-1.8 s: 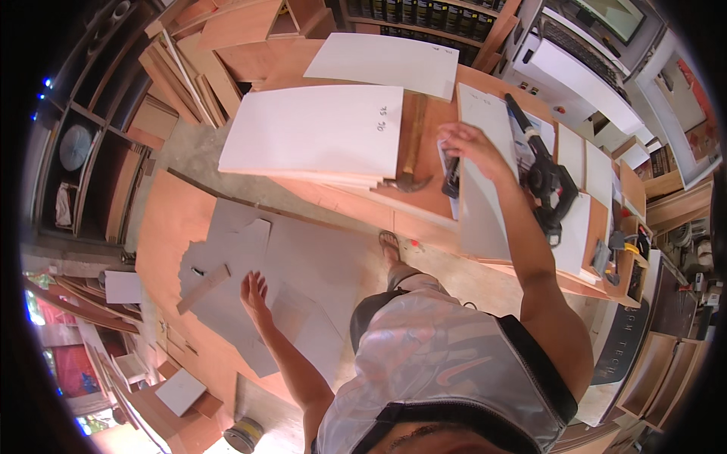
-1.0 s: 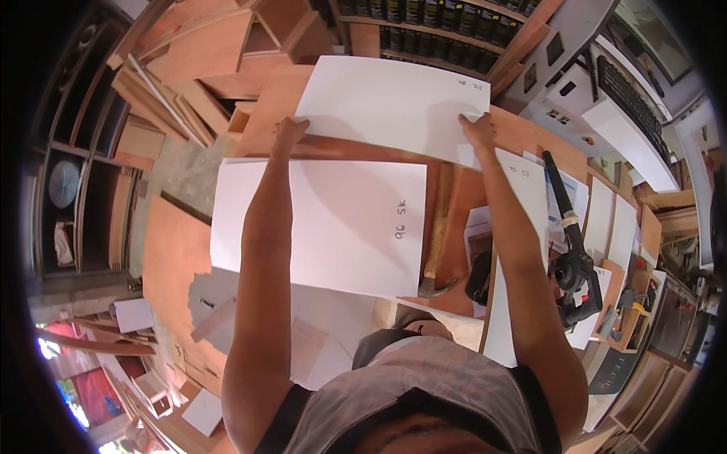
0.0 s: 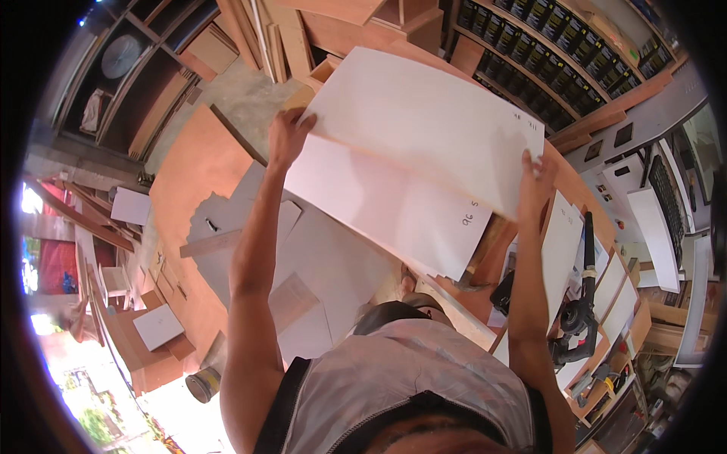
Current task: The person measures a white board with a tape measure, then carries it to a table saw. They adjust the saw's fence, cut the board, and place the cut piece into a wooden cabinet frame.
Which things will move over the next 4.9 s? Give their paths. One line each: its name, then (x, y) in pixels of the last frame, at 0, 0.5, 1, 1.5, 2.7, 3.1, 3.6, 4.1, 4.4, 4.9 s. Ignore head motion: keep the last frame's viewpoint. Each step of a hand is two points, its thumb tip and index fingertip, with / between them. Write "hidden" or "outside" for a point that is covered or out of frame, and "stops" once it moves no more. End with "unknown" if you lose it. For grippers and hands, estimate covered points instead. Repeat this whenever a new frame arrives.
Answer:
white board marked 112 SK: (423, 125) (394, 183) (410, 196) (405, 195) (401, 182) (404, 185) (410, 192) (416, 190) (417, 189) (409, 187)
left hand: (314, 119)/(306, 113) (293, 175)/(281, 158) (285, 182)/(275, 158) (286, 179)/(276, 157) (291, 180)/(282, 158) (292, 185)/(278, 156) (290, 184)/(274, 155) (279, 187)/(268, 163) (280, 185)/(269, 161) (274, 187)/(266, 163)
right hand: (524, 155)/(537, 159) (476, 232)/(496, 224) (438, 268)/(477, 245) (446, 270)/(470, 253) (455, 273)/(466, 260) (458, 244)/(470, 236) (484, 194)/(486, 193) (488, 175)/(490, 174) (492, 172)/(494, 169) (484, 164)/(488, 163)

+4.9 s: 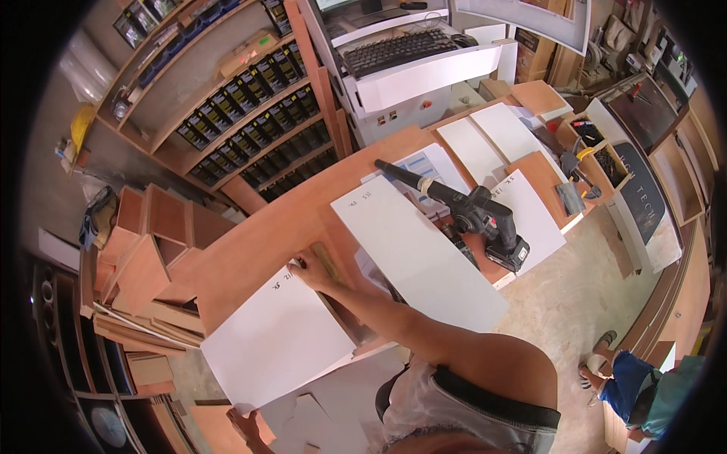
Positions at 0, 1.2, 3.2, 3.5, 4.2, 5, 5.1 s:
white board marked 112 SK: (276, 338) (270, 340) outside hidden hidden hidden hidden
left hand: (254, 412)/(233, 407) (246, 390)/(236, 398) outside unknown
right hand: (288, 265)/(290, 259) (286, 262)/(288, 260) outside unknown

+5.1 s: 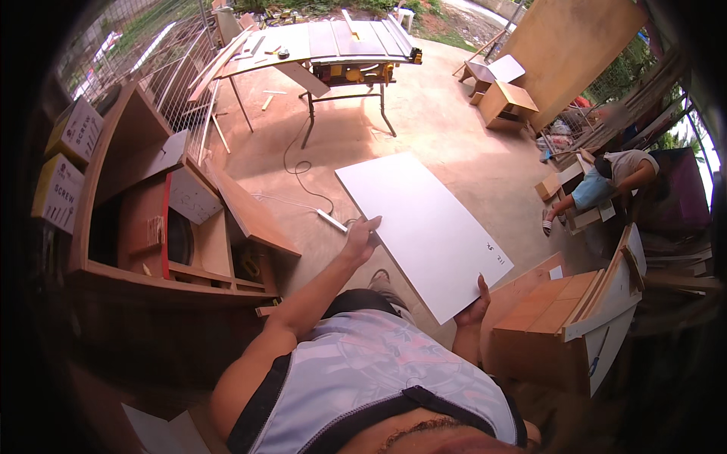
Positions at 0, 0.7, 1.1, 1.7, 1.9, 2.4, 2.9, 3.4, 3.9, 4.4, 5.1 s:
white board marked 112 SK: (423, 230) (444, 113) (441, 136) (416, 148) (411, 159) (408, 175) (425, 149) (461, 90) (460, 51) (402, 33) (392, 55)
long narrow white offcut strip: (350, 23) (350, 23) (350, 23) (350, 23) (350, 23) (339, 27) (296, 39) stops
left hand: (379, 217)/(383, 211) (307, 167)/(307, 172) (313, 77)/(313, 80) (340, 24)/(339, 27) (352, 23)/(348, 25) (339, 24)/(335, 27) (299, 36)/(291, 36) (400, 56)/(400, 63) (408, 39)/(405, 43) (334, 49)/(326, 58) (380, 64)/(373, 67)
right hand: (480, 279)/(472, 263) (475, 128)/(470, 127) (455, 137)/(456, 142) (423, 153)/(427, 159) (415, 164)/(421, 171) (421, 181)/(429, 185) (437, 152)/(440, 157) (461, 99)/(465, 103) (471, 67)/(473, 70) (438, 34)/(433, 36) (416, 75)/(411, 76)

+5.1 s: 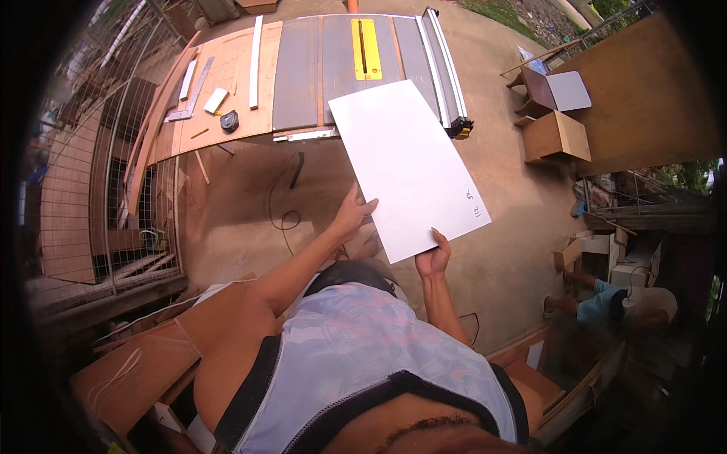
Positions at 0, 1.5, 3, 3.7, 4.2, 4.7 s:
white board marked 112 SK: (407, 165) (406, 158) (400, 127) (392, 125) stops
left hand: (380, 201)/(370, 180) (375, 200)/(360, 180) (371, 160)/(356, 146) (372, 144)/(353, 136) (361, 193)/(364, 208) (363, 185)/(364, 197)
right hand: (436, 233)/(430, 218) (404, 107)/(408, 91) (398, 79)/(401, 65) unknown

